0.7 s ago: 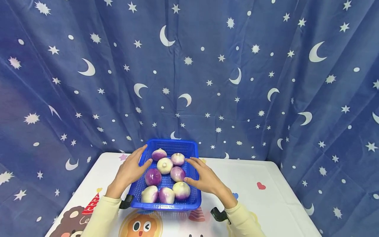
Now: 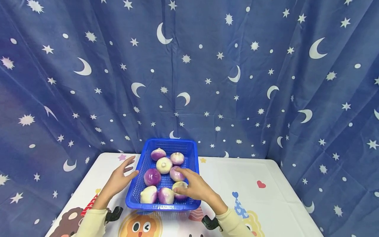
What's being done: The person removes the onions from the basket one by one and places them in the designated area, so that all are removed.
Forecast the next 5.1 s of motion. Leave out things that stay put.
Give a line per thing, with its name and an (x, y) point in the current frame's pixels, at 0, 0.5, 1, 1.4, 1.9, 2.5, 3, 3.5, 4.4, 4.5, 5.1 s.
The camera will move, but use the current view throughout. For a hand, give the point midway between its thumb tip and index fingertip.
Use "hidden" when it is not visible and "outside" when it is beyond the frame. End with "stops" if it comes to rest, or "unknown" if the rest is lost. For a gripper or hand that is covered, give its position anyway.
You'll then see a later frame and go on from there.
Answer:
purple onion: (166, 196) (166, 196) (166, 196) (166, 195) (166, 196) (170, 187) (182, 176) (195, 168) (212, 162) stops
left hand: (136, 164) (134, 171) (135, 175) stops
right hand: (175, 179) (168, 184) (164, 189) (162, 192) (163, 195) (168, 186) (181, 173) (195, 166) (212, 161) stops

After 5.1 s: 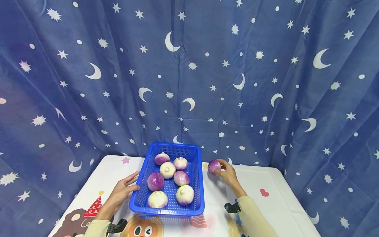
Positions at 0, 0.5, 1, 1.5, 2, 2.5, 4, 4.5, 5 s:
right hand: (215, 165) (213, 164) (217, 165) (220, 166) (219, 163) (212, 162) (178, 190) (179, 194) (181, 198)

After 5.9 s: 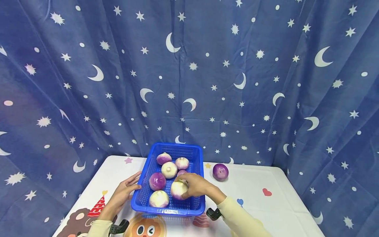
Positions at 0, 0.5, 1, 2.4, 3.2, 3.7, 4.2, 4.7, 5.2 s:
white onion with purple tinge: (179, 190) (186, 179) (200, 168) (237, 166) (238, 171) stops
right hand: (177, 190) (185, 180) (199, 168) (236, 165) (238, 170) (235, 171) (239, 168) (239, 162) (224, 162)

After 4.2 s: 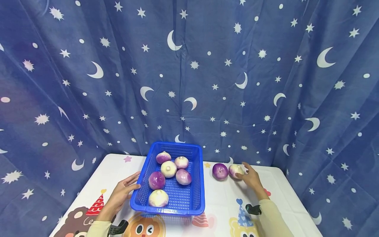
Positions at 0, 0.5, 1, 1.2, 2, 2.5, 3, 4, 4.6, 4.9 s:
right hand: (239, 168) (239, 162) (224, 162) (217, 163) (193, 166) (181, 171) (167, 181) (160, 191) (158, 194) (158, 194)

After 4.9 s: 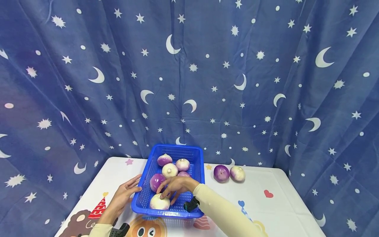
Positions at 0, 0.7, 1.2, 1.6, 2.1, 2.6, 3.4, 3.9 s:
large white onion: (160, 202) (160, 196) (161, 190) (164, 190) (176, 185) (195, 176) (217, 177) (221, 184)
right hand: (159, 196) (160, 190) (163, 184) (168, 183) (179, 179) (199, 172) (220, 174) (224, 180)

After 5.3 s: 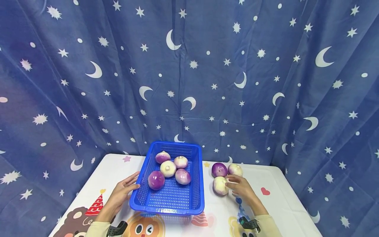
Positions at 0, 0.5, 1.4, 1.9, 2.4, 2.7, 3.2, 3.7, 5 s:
right hand: (225, 180) (227, 173) (206, 162) (194, 163) (182, 164) (177, 164) (168, 167) (160, 171) (153, 180)

